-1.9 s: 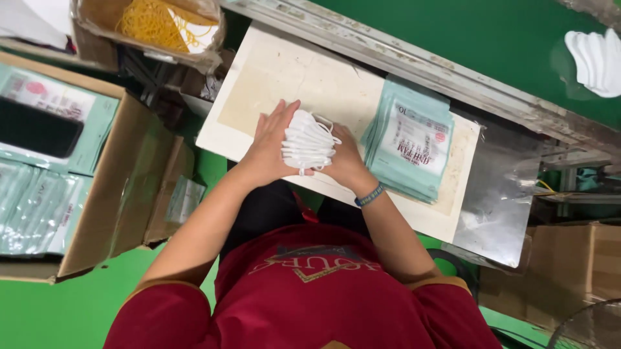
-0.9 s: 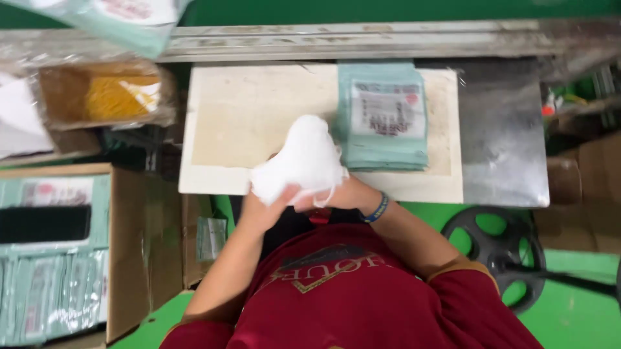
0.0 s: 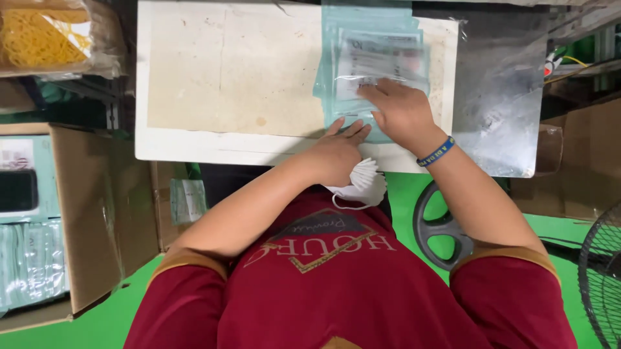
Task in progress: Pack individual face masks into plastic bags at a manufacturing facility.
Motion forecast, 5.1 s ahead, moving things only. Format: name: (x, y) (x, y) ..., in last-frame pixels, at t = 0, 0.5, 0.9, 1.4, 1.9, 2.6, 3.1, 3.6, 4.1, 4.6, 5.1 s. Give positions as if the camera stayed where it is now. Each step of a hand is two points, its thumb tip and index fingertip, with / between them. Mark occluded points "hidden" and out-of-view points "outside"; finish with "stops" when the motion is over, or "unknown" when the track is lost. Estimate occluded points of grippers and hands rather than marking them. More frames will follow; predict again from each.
stack of white face masks: (359, 182) (330, 136) (308, 99) (362, 178) (359, 174) (374, 174) (291, 34) outside stops
teal printed plastic bag: (378, 78) (371, 120) (369, 69) (363, 176) (362, 169) (378, 170) (278, 24) outside stops
left hand: (342, 178)/(351, 166) (320, 131)/(325, 112) (318, 103)/(320, 96) (361, 192)/(368, 181) (353, 156)/(348, 133) (343, 177)/(338, 168) (218, 54)/(227, 48) (231, 125)/(222, 109) (236, 110)/(228, 100) stops
right hand: (379, 109)/(369, 91) (369, 118)/(357, 107) (326, 127)/(324, 87) (348, 171)/(346, 127) (370, 148)/(368, 142) (412, 149)/(408, 147) (461, 102)/(472, 82) (411, 120)/(430, 107) (421, 106)/(433, 93) (416, 107)/(425, 93) (411, 104)/(416, 93)

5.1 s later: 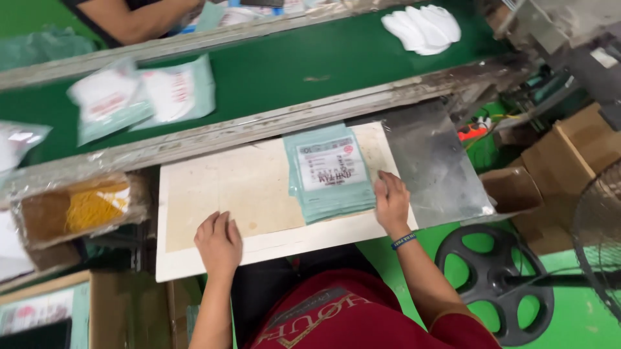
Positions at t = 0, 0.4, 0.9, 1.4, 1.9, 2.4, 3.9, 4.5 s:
stack of white face masks: (422, 29) (422, 29) (363, 37) (292, 55) (297, 62) (232, 212) (226, 240) (242, 237)
left hand: (232, 224)/(226, 214) (233, 228)/(226, 218) (241, 206)/(232, 192) (280, 63)/(257, 60) (294, 76)/(267, 44) (244, 230)/(207, 178) (251, 258)/(218, 217) (257, 244)/(236, 223)
right hand: (379, 183)/(382, 172) (391, 165)/(394, 151) (363, 60)/(387, 48) (301, 73)/(323, 57) (326, 63)/(326, 58) (264, 226)/(247, 203) (254, 256)/(244, 224) (260, 251)/(249, 229)

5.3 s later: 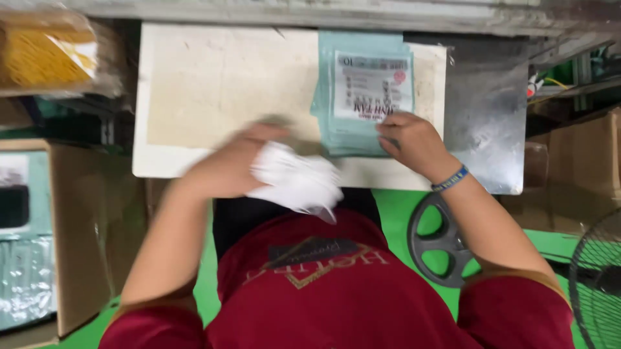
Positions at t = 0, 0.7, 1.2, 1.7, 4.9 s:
stack of white face masks: (296, 180) (366, 169) (305, 126) (336, 171) hidden
teal printed plastic bag: (371, 97) (374, 97) (375, 109) (337, 169) hidden
left hand: (278, 180)/(287, 141) (337, 176)/(339, 159) (314, 127)/(315, 116) (331, 185)/(340, 172) (241, 141)/(235, 126)
right hand: (383, 142)/(380, 131) (385, 120)/(367, 108) (315, 149)/(321, 106) (312, 194)/(305, 171) unknown

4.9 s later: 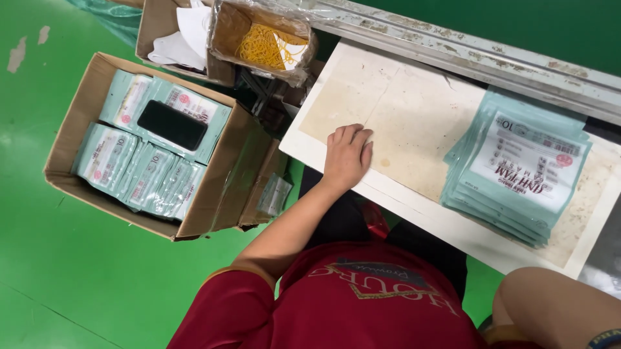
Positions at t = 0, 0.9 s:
left hand: (369, 146)/(369, 132) (384, 136)/(383, 121)

